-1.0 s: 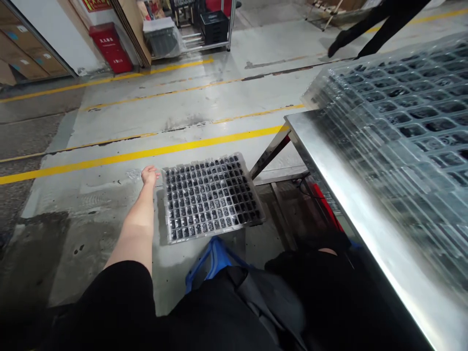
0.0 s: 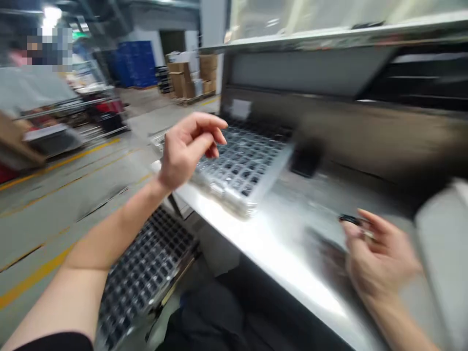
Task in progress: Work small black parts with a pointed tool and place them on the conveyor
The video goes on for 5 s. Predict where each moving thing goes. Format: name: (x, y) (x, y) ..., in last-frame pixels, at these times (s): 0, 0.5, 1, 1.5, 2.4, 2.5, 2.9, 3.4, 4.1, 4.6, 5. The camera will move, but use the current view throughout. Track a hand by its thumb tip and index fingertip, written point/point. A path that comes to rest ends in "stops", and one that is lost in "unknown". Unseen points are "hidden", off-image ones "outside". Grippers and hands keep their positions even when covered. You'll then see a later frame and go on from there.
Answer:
pointed tool with a cream handle: (367, 235) (395, 240) (368, 238) (367, 232) (360, 231) (363, 235) (367, 231) (359, 220) (347, 228) (350, 227) (352, 226)
small black plastic part: (350, 219) (375, 217) (355, 218) (349, 218) (357, 220) (352, 217) (345, 214) (346, 214) (339, 213) stops
left hand: (213, 131)/(216, 123) (394, 217)/(365, 220) (365, 215)/(348, 220) (361, 214)/(341, 216) (359, 215)/(352, 221) (358, 214)/(351, 219) (355, 208)/(345, 213) (356, 207)/(346, 215) (347, 206)/(341, 210) stops
right hand: (347, 224)/(360, 216) (374, 223)/(381, 216) (361, 231)/(359, 214) (359, 231)/(352, 216) (358, 231)/(361, 212) (359, 231)/(353, 214) (358, 225)/(348, 216) (367, 221)/(350, 231) (346, 223)/(339, 229) (344, 224)/(349, 208) (348, 225)/(348, 209)

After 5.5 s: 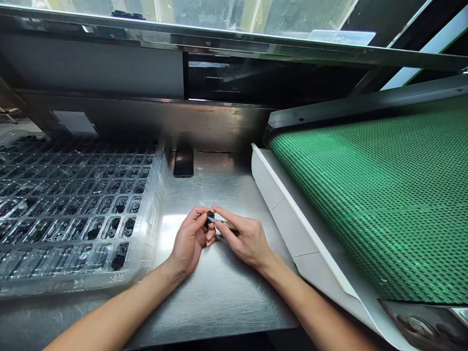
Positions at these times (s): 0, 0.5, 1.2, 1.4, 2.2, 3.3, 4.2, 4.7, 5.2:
pointed tool with a cream handle: (222, 222) (222, 222) (236, 216) (238, 216) (221, 228) (232, 224) (230, 225) (234, 217) (224, 222)
left hand: (210, 212)/(211, 213) (209, 211)/(210, 213) (216, 214)/(217, 216) (213, 212)/(217, 214) (212, 212)/(207, 214) (208, 211)/(211, 218) (218, 217)/(218, 224) (214, 213)/(216, 213) (214, 213)/(215, 210)
right hand: (218, 223)/(214, 205) (219, 222)/(214, 206) (227, 215)/(223, 203) (230, 214)/(225, 203) (215, 228)/(213, 222) (221, 225)/(219, 217) (222, 226)/(214, 215) (228, 216)/(221, 204) (221, 220)/(217, 204)

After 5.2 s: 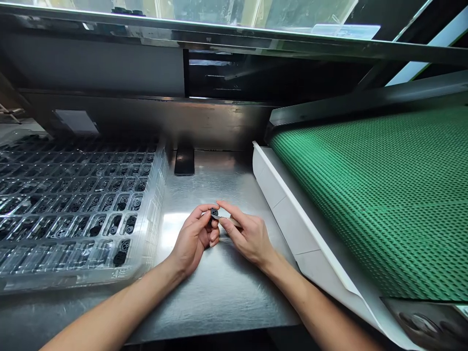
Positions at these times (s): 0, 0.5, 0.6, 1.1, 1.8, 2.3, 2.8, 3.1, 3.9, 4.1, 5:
pointed tool with a cream handle: (225, 219) (225, 218) (224, 218) (224, 219) (236, 210) (240, 220) (239, 218) (229, 228) (231, 221) stops
small black plastic part: (214, 213) (213, 212) (213, 212) (213, 213) (213, 214) (217, 223) (208, 220) (209, 218) (216, 218) stops
left hand: (214, 211)/(215, 208) (212, 209)/(215, 207) (213, 210)/(215, 207) (212, 209)/(215, 208) (213, 210)/(218, 210) (226, 225)/(222, 221) (209, 208)/(217, 213) (199, 203)/(216, 209) (214, 214)/(217, 212) (215, 216)/(221, 211) (216, 217)/(222, 211)
right hand: (222, 218)/(218, 202) (222, 219)/(218, 201) (222, 219)/(218, 201) (222, 219)/(217, 201) (230, 211)/(225, 197) (228, 217)/(223, 211) (229, 215)/(224, 211) (221, 226)/(214, 222) (226, 221)/(218, 219) stops

